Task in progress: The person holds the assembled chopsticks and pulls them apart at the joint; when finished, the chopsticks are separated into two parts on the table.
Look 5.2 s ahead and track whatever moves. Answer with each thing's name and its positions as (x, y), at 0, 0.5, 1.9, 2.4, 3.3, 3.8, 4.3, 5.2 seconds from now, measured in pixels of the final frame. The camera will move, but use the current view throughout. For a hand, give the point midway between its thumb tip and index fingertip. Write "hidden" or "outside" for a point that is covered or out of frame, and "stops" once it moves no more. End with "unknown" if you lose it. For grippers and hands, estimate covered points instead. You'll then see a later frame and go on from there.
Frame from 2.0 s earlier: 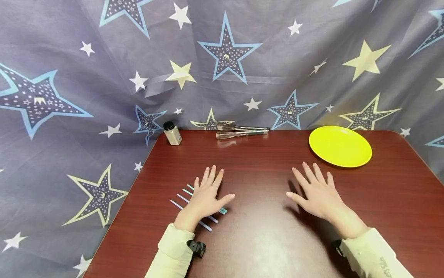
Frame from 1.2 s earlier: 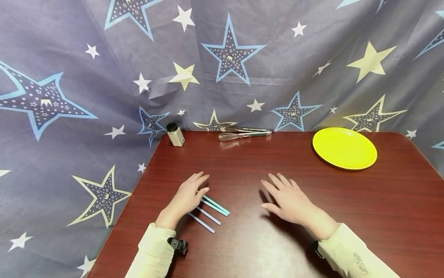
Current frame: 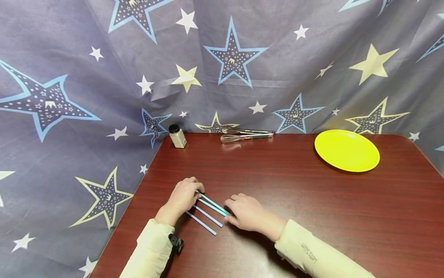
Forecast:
teal chopstick tip half: (202, 195) (202, 194) (205, 195) (212, 194) (247, 200) (258, 204) (264, 207) (262, 192)
teal chopstick handle half: (221, 208) (219, 206) (221, 204) (233, 198) (268, 199) (277, 203) (283, 204) (292, 198)
left hand: (198, 193) (196, 194) (201, 195) (207, 193) (243, 197) (260, 203) (268, 206) (257, 194)
right hand: (221, 212) (220, 209) (223, 207) (233, 198) (260, 200) (268, 204) (275, 207) (282, 198)

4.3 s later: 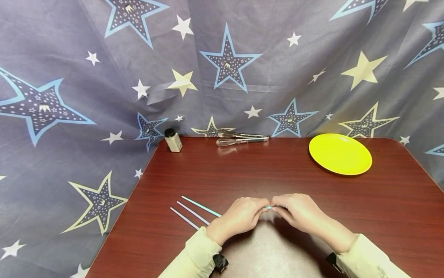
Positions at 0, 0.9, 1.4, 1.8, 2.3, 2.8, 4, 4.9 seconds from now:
teal chopstick tip half: (258, 210) (256, 196) (254, 186) (255, 183) (256, 183) (257, 181) (254, 181) (253, 182)
teal chopstick handle half: (277, 207) (286, 201) (289, 207) (288, 212) (286, 216) (286, 217) (281, 218) hidden
left hand: (263, 210) (253, 197) (248, 187) (248, 183) (250, 182) (251, 180) (247, 185) (221, 198)
right hand: (270, 211) (277, 202) (283, 206) (282, 212) (280, 215) (281, 217) (277, 214) (263, 211)

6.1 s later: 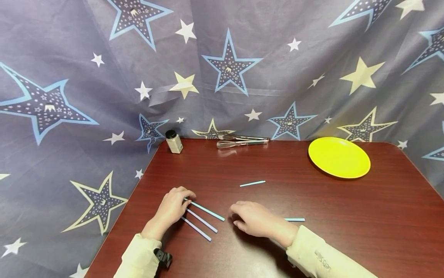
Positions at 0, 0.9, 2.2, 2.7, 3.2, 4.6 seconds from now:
teal chopstick tip half: (194, 204) (194, 202) (200, 202) (214, 200) (232, 204) (254, 213)
teal chopstick handle half: (214, 214) (214, 213) (222, 206) (236, 202) (253, 204) (272, 213)
left hand: (188, 199) (187, 200) (194, 201) (209, 199) (226, 202) (257, 215)
right hand: (228, 218) (216, 219) (226, 207) (239, 202) (252, 205) (265, 214)

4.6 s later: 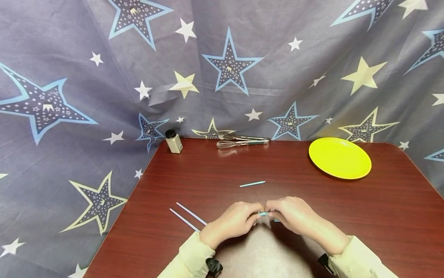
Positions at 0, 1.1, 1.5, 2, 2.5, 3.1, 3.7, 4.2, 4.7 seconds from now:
teal chopstick tip half: (254, 214) (258, 211) (249, 203) (246, 194) (251, 190) (254, 185) stops
teal chopstick handle half: (272, 214) (278, 208) (291, 204) (295, 206) (294, 209) (289, 208) (288, 211) (289, 213) (289, 215)
left hand: (257, 215) (258, 210) (247, 204) (243, 193) (243, 191) (243, 188) (245, 186) stops
right hand: (264, 215) (268, 209) (278, 204) (283, 207) (284, 210) (282, 210) (281, 211) stops

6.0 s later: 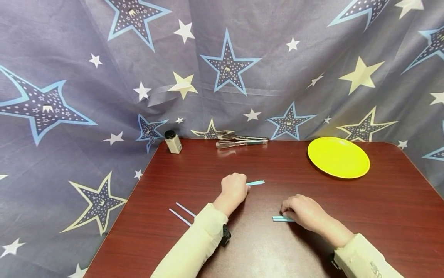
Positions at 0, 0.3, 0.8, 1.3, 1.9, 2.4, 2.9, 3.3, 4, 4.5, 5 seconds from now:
lavender chopstick: (191, 214) (191, 214) (191, 214) (191, 214) (191, 214) (191, 214) (191, 214) (195, 219) (199, 217) (201, 217) (202, 213)
left hand: (241, 187) (239, 191) (228, 195) (215, 199) (194, 201) (183, 205) (180, 206) (180, 206) (181, 205) (181, 206) (184, 208)
right hand: (278, 214) (275, 212) (266, 213) (257, 216) (243, 221) (232, 226) (218, 230) (215, 229) (214, 226) (216, 220) (218, 212)

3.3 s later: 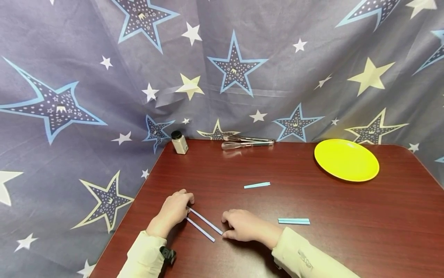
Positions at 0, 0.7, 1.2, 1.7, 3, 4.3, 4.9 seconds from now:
lavender chopstick: (202, 218) (206, 216) (208, 215) (209, 212) (236, 208) (253, 213) (260, 216)
left hand: (185, 206) (187, 205) (187, 206) (189, 208) (222, 208) (252, 213) (256, 215)
right hand: (220, 229) (219, 226) (221, 221) (223, 213) (246, 205) (257, 214) (260, 216)

